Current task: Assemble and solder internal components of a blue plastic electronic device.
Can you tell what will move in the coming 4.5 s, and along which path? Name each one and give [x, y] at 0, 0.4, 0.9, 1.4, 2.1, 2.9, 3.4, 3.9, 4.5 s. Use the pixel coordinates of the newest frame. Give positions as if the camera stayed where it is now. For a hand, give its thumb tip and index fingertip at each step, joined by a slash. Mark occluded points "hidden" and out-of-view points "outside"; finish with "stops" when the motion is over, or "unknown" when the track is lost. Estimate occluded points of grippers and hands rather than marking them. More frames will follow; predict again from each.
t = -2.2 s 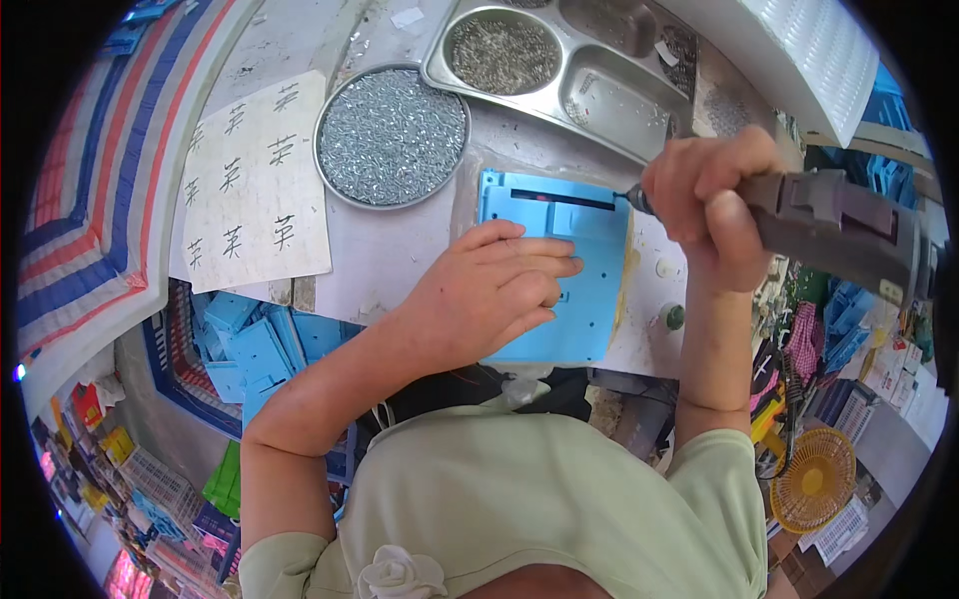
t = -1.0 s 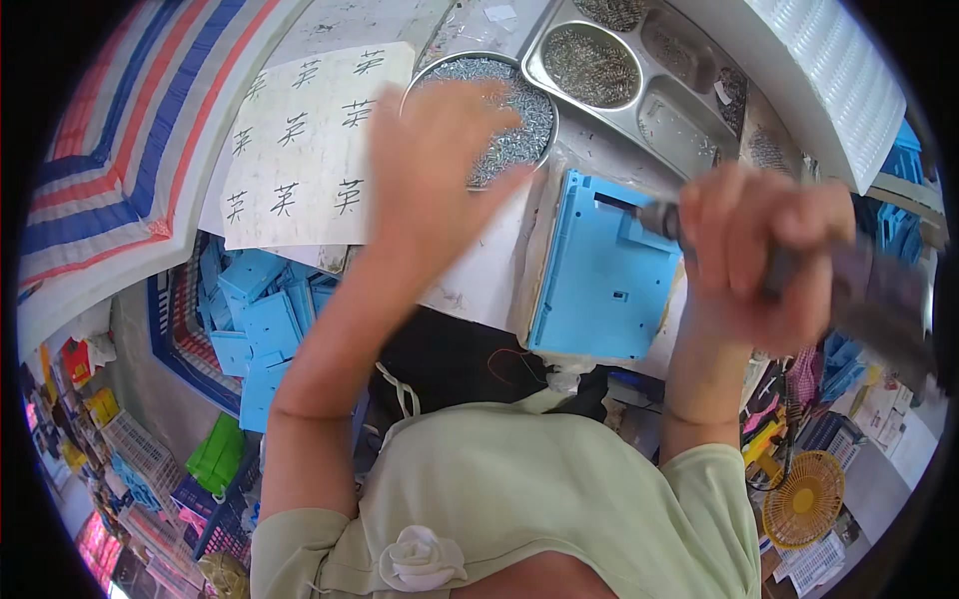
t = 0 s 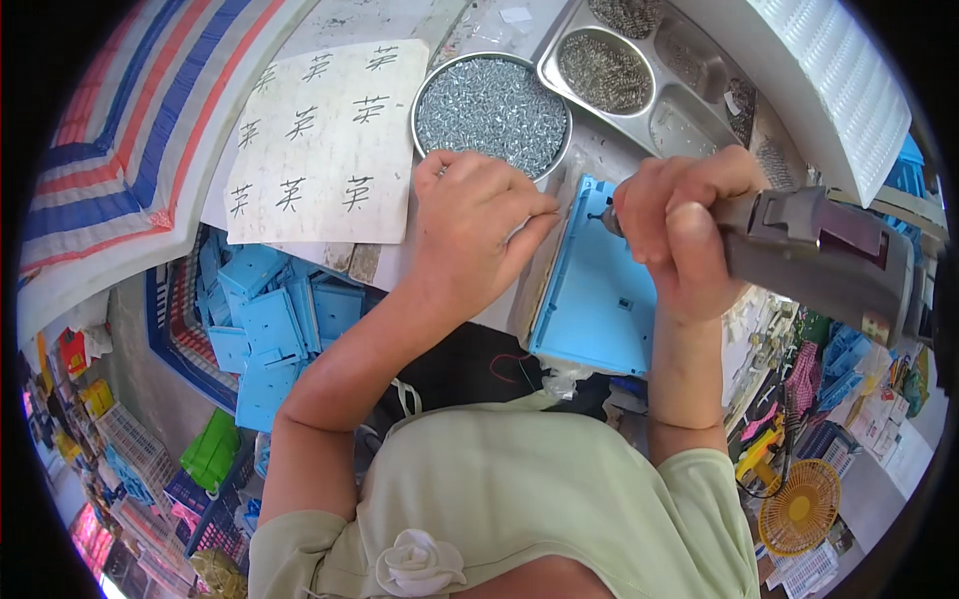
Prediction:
gray electric screwdriver: [779, 243] [787, 302] [758, 367] [743, 376] [734, 429] [800, 373] [797, 370] [782, 405] [804, 342]
closed blue plastic device case: [599, 280] [599, 280] [599, 280] [599, 280] [599, 280] [599, 280] [599, 280] [599, 280] [256, 323]
left hand: [543, 218]/[547, 211] [562, 243]/[563, 232] [493, 149]/[487, 145] [525, 215]/[512, 211] [506, 311]/[545, 275] [604, 312]/[630, 300] [596, 306]/[626, 295] [620, 290]/[645, 266] [244, 352]/[243, 355]
right hand: [671, 201]/[679, 198] [807, 343]/[760, 271] [677, 418]/[667, 340] [626, 436]/[647, 363] [668, 500]/[667, 433] [809, 384]/[803, 352] [803, 379]/[791, 350] [754, 400]/[751, 372] [850, 400]/[846, 364]

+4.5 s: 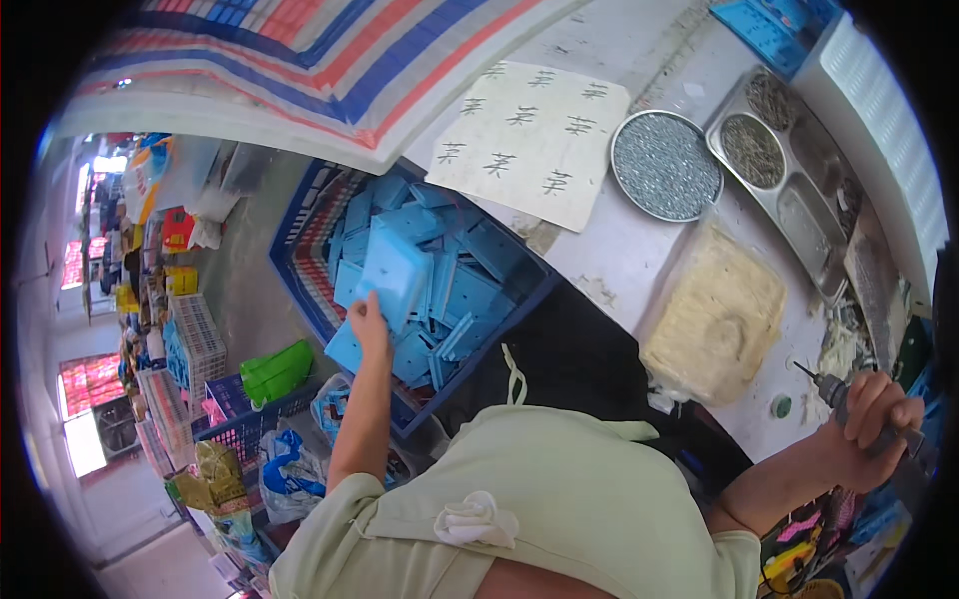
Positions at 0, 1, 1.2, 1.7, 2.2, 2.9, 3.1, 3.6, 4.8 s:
gray electric screwdriver: [866, 416] [898, 444] [926, 411] [917, 176] stops
open blue case with circuit board: hidden outside outside [740, 271] [721, 308] stops
left hand: [370, 294]/[365, 298] outside outside [654, 246]/[665, 211] [651, 323]/[679, 274] [666, 403]/[695, 396] [655, 387]/[669, 384] [599, 391]/[605, 384] [636, 364]/[648, 352]
right hand: [896, 446]/[897, 411] [893, 416]/[920, 385] unknown

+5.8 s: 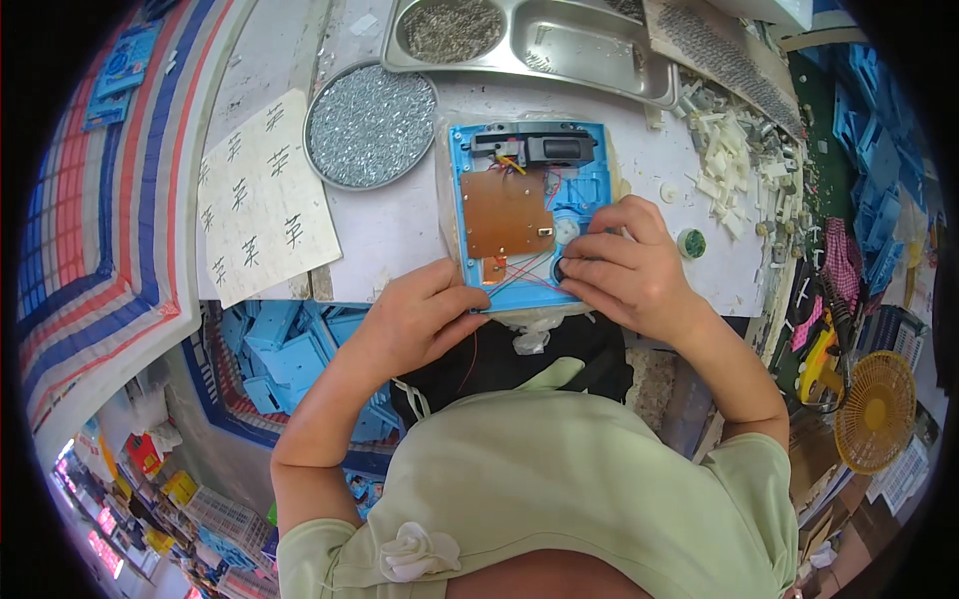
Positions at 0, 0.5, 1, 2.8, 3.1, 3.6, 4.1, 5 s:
white plastic latch: hidden hidden [690, 195] [662, 260] [594, 234] [584, 229] [581, 231] [574, 231]
left hand: [478, 321]/[483, 303] [476, 271]/[476, 251] [553, 27]/[558, 21] [565, 237]/[564, 226] [533, 218]/[523, 213] [541, 216]/[529, 212] [536, 215]/[527, 213] [532, 222]/[523, 216]
right hand: [573, 288]/[570, 266] [672, 153]/[668, 137] [697, 232]/[706, 209] [665, 287]/[673, 256] [624, 256]/[612, 226] [622, 252]/[608, 225] [610, 250]/[601, 223] [592, 249]/[586, 226]

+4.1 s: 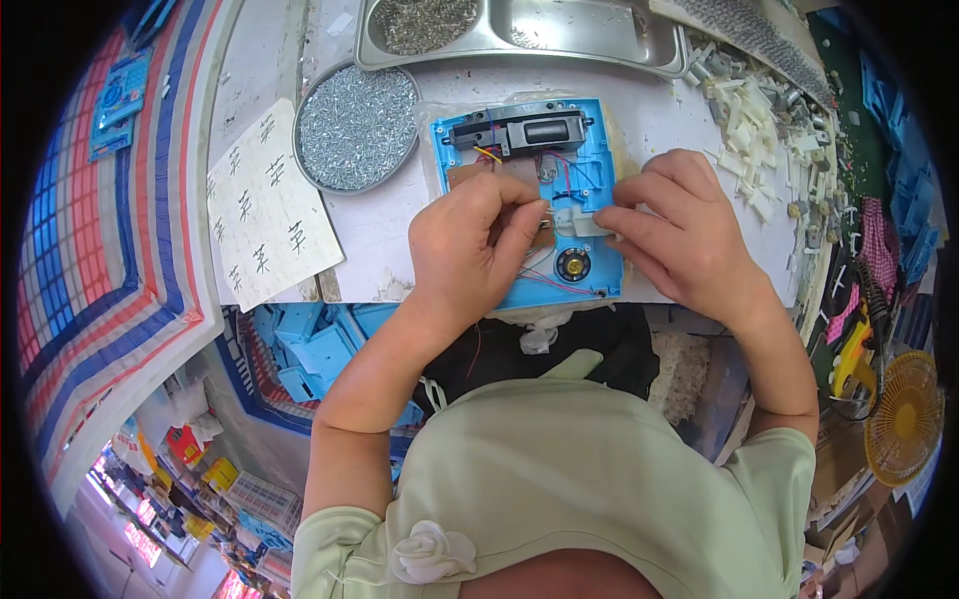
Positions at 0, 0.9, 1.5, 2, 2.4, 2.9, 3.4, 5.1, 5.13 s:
left hand: [539, 205]/[528, 204] [535, 213]/[524, 207] [397, 237]/[390, 221] [483, 328]/[471, 313] [479, 323]/[469, 322] [462, 320]/[450, 324] [419, 287]/[405, 271] [700, 19]/[684, 8] [704, 19]/[690, 9]
right hand: [623, 240]/[609, 213] [604, 239]/[594, 215] [681, 282]/[683, 251] [690, 294]/[693, 273] [571, 296]/[561, 261] [743, 235]/[751, 211] [810, 168]/[819, 152] [756, 279]/[776, 241] [754, 274]/[772, 237]

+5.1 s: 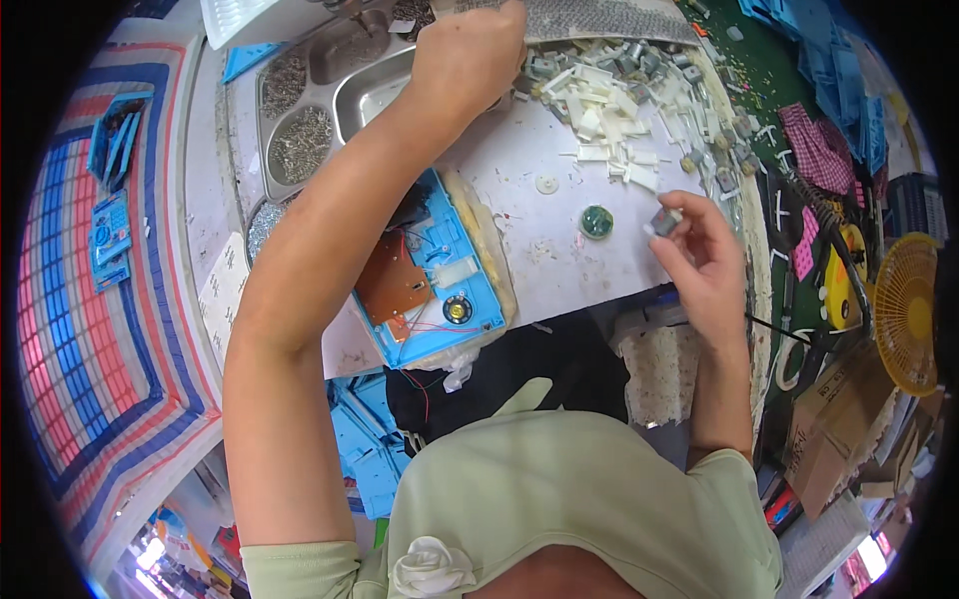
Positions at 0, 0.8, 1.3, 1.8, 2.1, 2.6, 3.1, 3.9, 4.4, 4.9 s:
small silver motor: [665, 222] [613, 221] [504, 300] [500, 325] [498, 335] [521, 287] [467, 230] [449, 236] [438, 240] [422, 238]
left hand: [511, 33]/[497, 32] [490, 327]/[490, 311] [491, 334]/[476, 298] [479, 335]/[470, 324] [481, 344]/[471, 328] [419, 303]/[396, 282] [417, 298]/[415, 272] [407, 307]/[400, 285] [405, 302]/[400, 284] [401, 267]/[387, 224]
right hand: [654, 248]/[659, 203] [612, 257]/[592, 215] [508, 329]/[485, 275] [505, 341]/[487, 312] [505, 344]/[489, 327] [527, 301]/[511, 268] [479, 238]/[461, 209] [384, 247]/[365, 229] [446, 239]/[435, 230] [452, 229]/[448, 214]

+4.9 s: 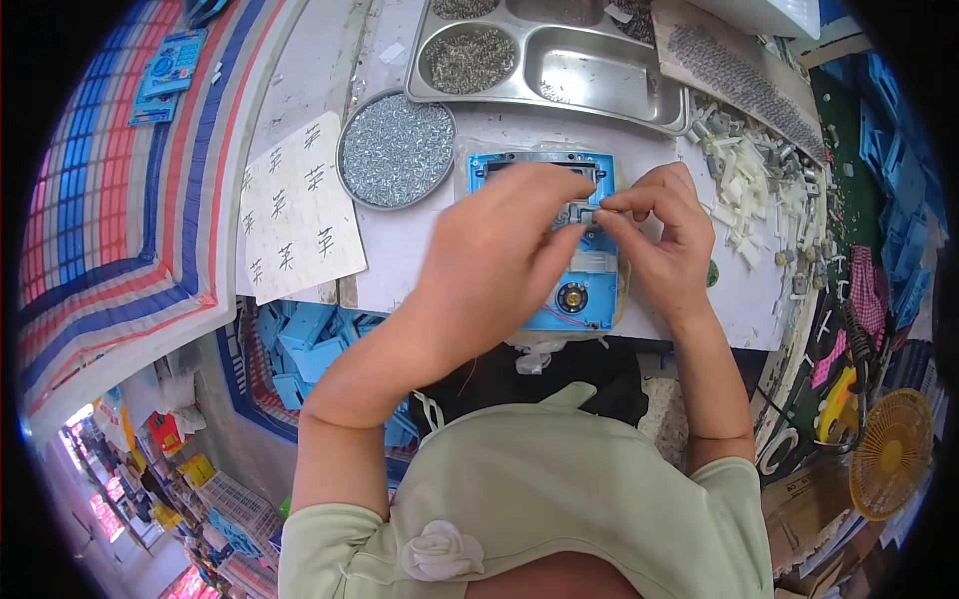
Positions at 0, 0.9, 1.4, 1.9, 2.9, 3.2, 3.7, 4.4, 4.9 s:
small silver motor: [584, 216] [605, 221] stops
black-handled soldering iron: hidden [858, 392] [833, 443] [695, 320] [676, 317] [679, 319] [690, 318] [692, 302] [683, 294]
left hand: [561, 233]/[579, 188] [578, 227]/[588, 217] [578, 233]/[582, 223] [574, 233]/[584, 221] [576, 235]/[587, 221] [576, 235]/[586, 221] [573, 234]/[586, 220] [573, 223]/[587, 212] [575, 224]/[590, 213]
right hand: [601, 220]/[610, 206] [832, 384]/[832, 378] [851, 454]/[854, 434] [664, 342]/[685, 312] [647, 335]/[666, 307] [650, 335]/[671, 307] [661, 337]/[684, 311] [662, 323]/[682, 294] [654, 313]/[673, 286]

